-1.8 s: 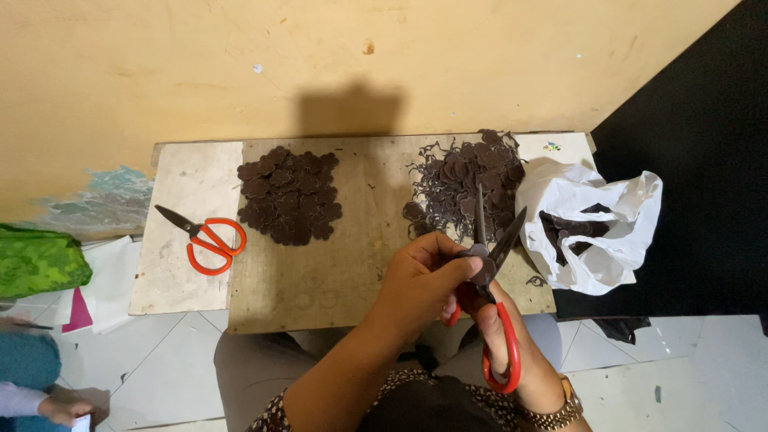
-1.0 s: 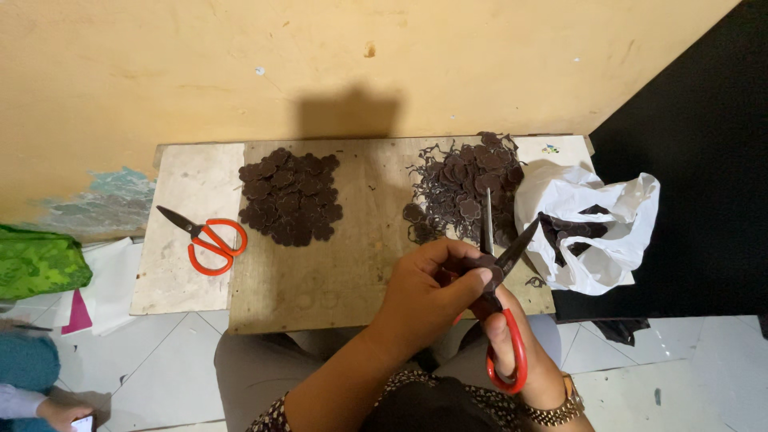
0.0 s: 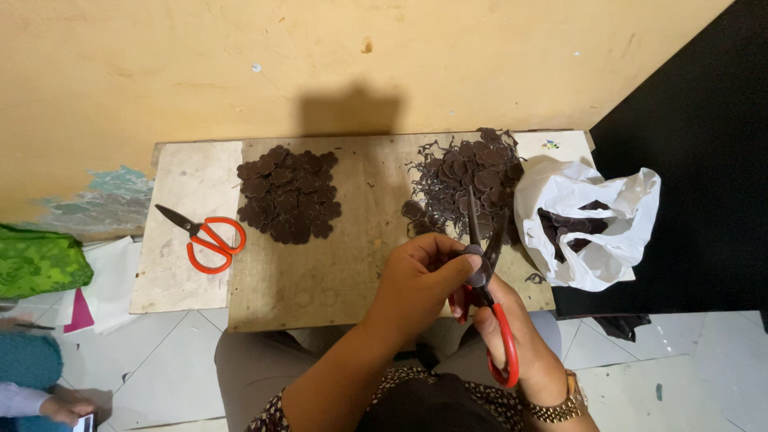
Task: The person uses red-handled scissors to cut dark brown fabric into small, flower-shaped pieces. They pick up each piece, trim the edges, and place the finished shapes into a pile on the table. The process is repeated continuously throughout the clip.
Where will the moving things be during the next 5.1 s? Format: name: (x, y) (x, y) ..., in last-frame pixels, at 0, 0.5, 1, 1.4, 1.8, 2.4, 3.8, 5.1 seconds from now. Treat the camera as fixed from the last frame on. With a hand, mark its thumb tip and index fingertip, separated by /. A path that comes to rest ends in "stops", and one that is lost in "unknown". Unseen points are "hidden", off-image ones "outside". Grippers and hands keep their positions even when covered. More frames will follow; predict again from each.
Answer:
large red-handled scissors: (484, 293) (484, 292) (481, 289) (478, 291) (480, 291) (480, 294) (474, 290) (467, 260)
dark brown flower-shaped fabric piece: (475, 264) (469, 260) (464, 262) (456, 257) (457, 259) (455, 255) (446, 242) (441, 199)
left hand: (471, 260)/(468, 260) (464, 257)/(463, 251) (462, 253)/(460, 256) (458, 253)/(455, 254) (460, 255)/(456, 258) (456, 256)/(452, 248) (451, 251)/(438, 230) (444, 215)/(447, 222)
right hand: (486, 313)/(446, 269) (486, 309)/(453, 293) (478, 307)/(453, 285) (466, 302)/(451, 280) (474, 307)/(451, 283) (468, 305)/(458, 292) (470, 299)/(442, 285) (466, 280)/(429, 252)

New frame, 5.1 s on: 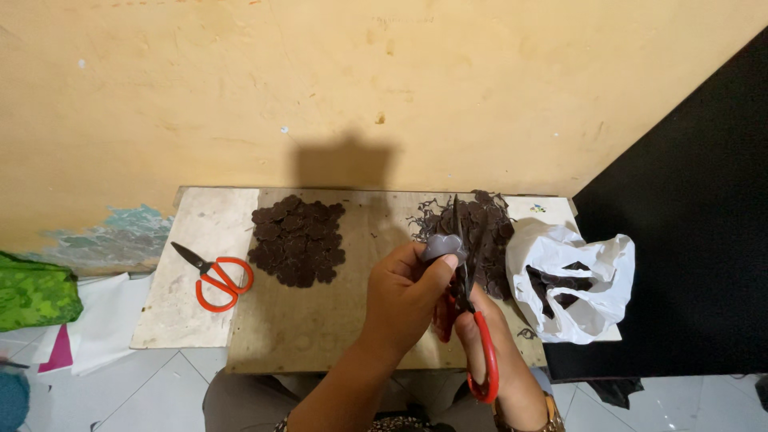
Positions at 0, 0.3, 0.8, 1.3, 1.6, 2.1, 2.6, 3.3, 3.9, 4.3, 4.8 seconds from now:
large red-handled scissors: (466, 302) (466, 303) (472, 307) (473, 309) (473, 310) (479, 313) (482, 312) (480, 312) stops
dark brown flower-shaped fabric piece: (444, 248) (446, 250) (448, 250) (449, 251) (451, 252) (462, 261) stops
left hand: (447, 262)/(449, 268) (451, 260)/(452, 274) (452, 263)/(455, 266) (452, 263)/(455, 269) (455, 263)/(462, 258) (463, 273)/(458, 282) (463, 274)/(457, 285) (460, 275)/(456, 282) (455, 268)/(454, 281) (458, 274)/(451, 280) (458, 274)/(454, 283)
right hand: (465, 318)/(432, 295) (463, 316)/(439, 297) (469, 322)/(440, 291) (472, 320)/(445, 297) (470, 321)/(444, 294) (480, 334)/(450, 309) (485, 335)/(450, 310) (482, 330)/(452, 318) (472, 328)/(445, 302) (471, 334)/(443, 307) (478, 336)/(445, 316)

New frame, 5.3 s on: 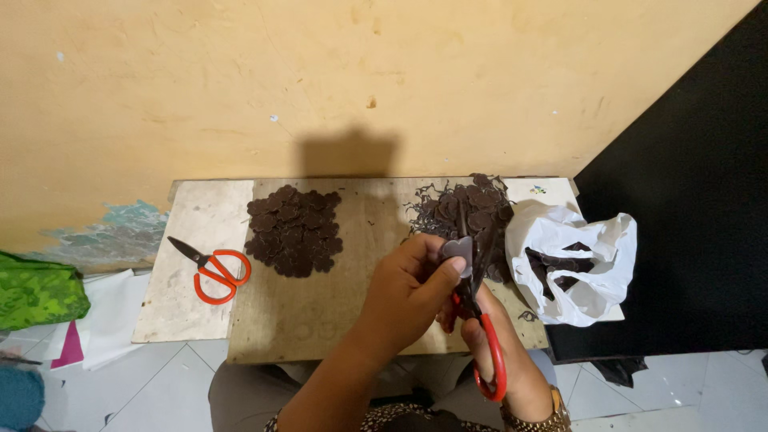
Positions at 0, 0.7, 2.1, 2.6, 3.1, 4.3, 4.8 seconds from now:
large red-handled scissors: (472, 301) (481, 300) (465, 290) (464, 287) stops
left hand: (458, 262)/(456, 263) (462, 267)/(462, 253) (445, 256)/(438, 257) (451, 258)/(438, 263) (449, 257)/(444, 262) (444, 247)/(438, 256) (441, 250)/(439, 258)
right hand: (474, 323)/(438, 287) (481, 321)/(449, 273) (470, 305)/(430, 283) (463, 297)/(435, 272) (456, 303)/(429, 271) (455, 296)/(427, 287) (457, 293)/(431, 291)

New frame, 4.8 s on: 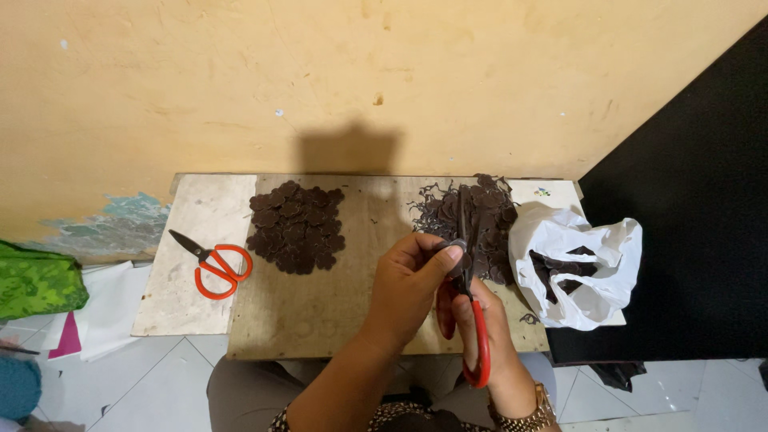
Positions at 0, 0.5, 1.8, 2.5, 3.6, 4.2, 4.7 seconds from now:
dark brown flower-shaped fabric piece: (454, 250) (447, 255) (436, 248) (440, 251) (438, 245) (444, 252) (442, 252)
left hand: (449, 251)/(446, 259) (448, 253)/(447, 251) (443, 253)/(439, 244) (446, 258)/(434, 241) (440, 259)/(430, 228) (449, 266)/(435, 244) (447, 268)/(431, 244)
right hand: (464, 296)/(436, 293) (462, 300)/(439, 287) (452, 302)/(440, 292) (454, 307)/(438, 285) (459, 299)/(444, 293) (451, 314)/(443, 299) (453, 316)/(444, 306)

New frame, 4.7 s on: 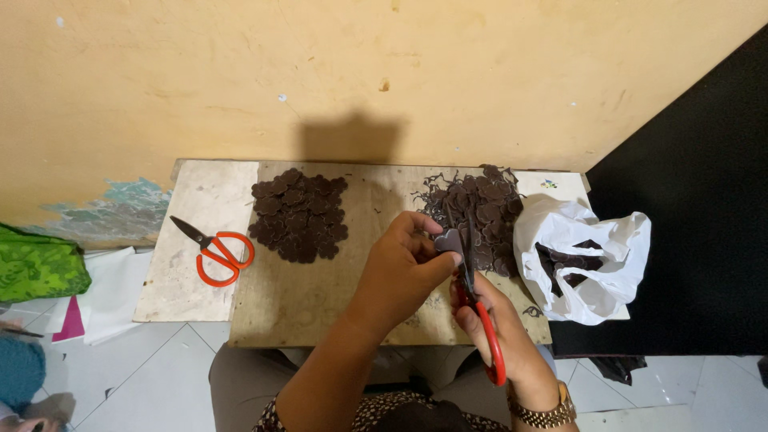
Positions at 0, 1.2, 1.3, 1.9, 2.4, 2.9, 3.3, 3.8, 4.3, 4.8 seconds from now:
dark brown flower-shaped fabric piece: (449, 244) (445, 246) (443, 247) (447, 250) (452, 257) (456, 257) (465, 266) (468, 268) (461, 263) (459, 265)
left hand: (454, 260)/(438, 235) (449, 261)/(432, 238) (449, 259)/(432, 237) (451, 262)/(433, 239) (456, 271)/(445, 257) (453, 263)/(449, 260) (463, 275)/(457, 272) (467, 276)/(461, 274) (461, 264)/(462, 261) (457, 260)/(458, 259)
right hand: (459, 309)/(450, 298) (464, 308)/(442, 290) (460, 309)/(442, 284) (465, 319)/(441, 286) (465, 321)/(445, 297) (464, 321)/(447, 298) (476, 320)/(448, 280) (477, 311)/(449, 293) (472, 308)/(455, 302) (465, 304)/(455, 304)

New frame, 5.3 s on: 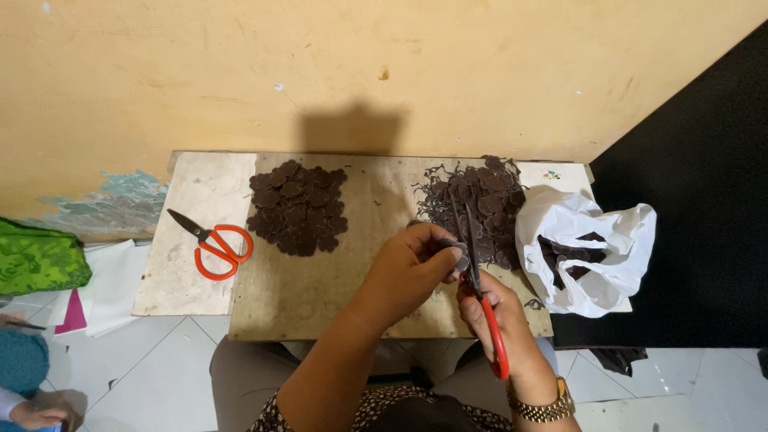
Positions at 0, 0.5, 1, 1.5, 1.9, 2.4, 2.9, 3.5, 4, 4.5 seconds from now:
dark brown flower-shaped fabric piece: (456, 256) (449, 244) (453, 249) (453, 248) (453, 248) stops
left hand: (457, 253)/(458, 250) (454, 252)/(454, 250) (460, 254)/(455, 258) (459, 253)/(456, 256) (460, 254)/(455, 256) (454, 253)/(452, 239) (453, 258)/(450, 229) (453, 264)/(431, 231) stops
right hand: (464, 297)/(450, 283) (467, 299)/(447, 276) (468, 304)/(452, 298) (468, 304)/(452, 297) (469, 301)/(453, 297) (456, 303)/(453, 278) (460, 311)/(447, 287) (464, 314)/(453, 271) (469, 319)/(450, 293) (468, 320)/(446, 294)

